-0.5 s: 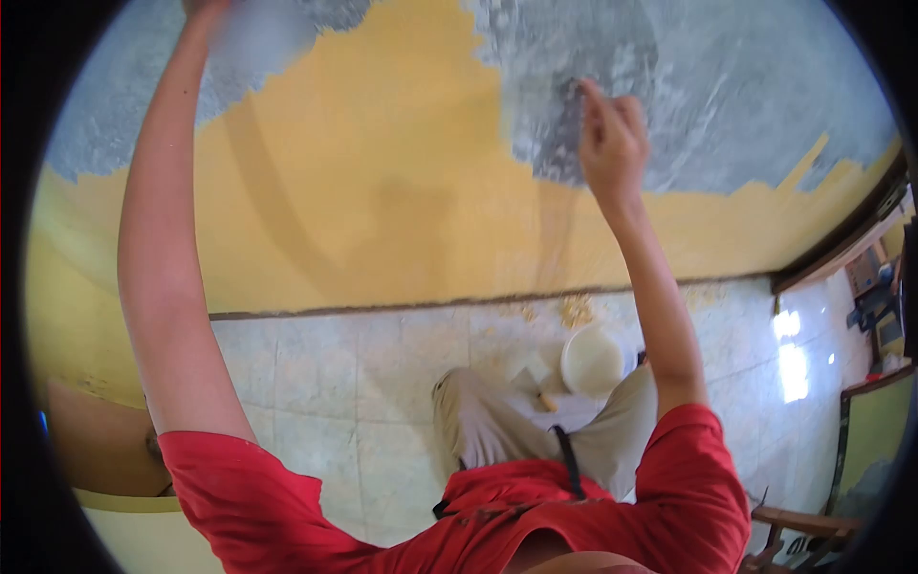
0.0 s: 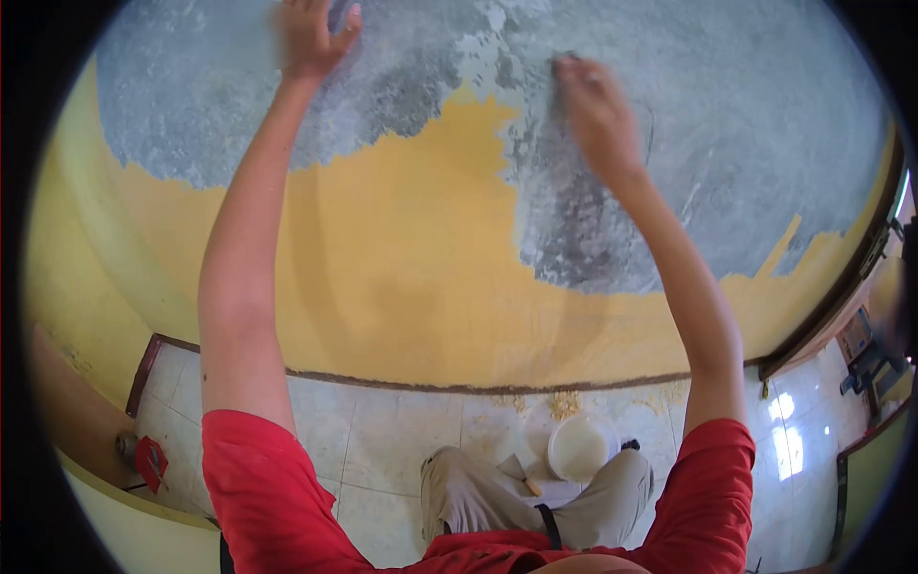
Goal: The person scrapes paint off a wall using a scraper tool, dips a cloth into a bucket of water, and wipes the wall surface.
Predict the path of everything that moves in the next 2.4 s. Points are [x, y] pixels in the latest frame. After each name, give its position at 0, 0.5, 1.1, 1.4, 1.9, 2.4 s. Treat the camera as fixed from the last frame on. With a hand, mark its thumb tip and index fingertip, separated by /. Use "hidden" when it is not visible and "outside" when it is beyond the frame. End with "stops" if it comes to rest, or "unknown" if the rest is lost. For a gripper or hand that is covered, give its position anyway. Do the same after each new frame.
small dark wet cloth: [562, 65] [518, 74] [505, 114] [512, 110] [516, 125] [547, 136]
right hand: [584, 92]/[573, 73] [567, 78]/[546, 61] [534, 144]/[517, 117] [532, 138]/[518, 116] [535, 138]/[536, 108] [575, 157]/[558, 134]

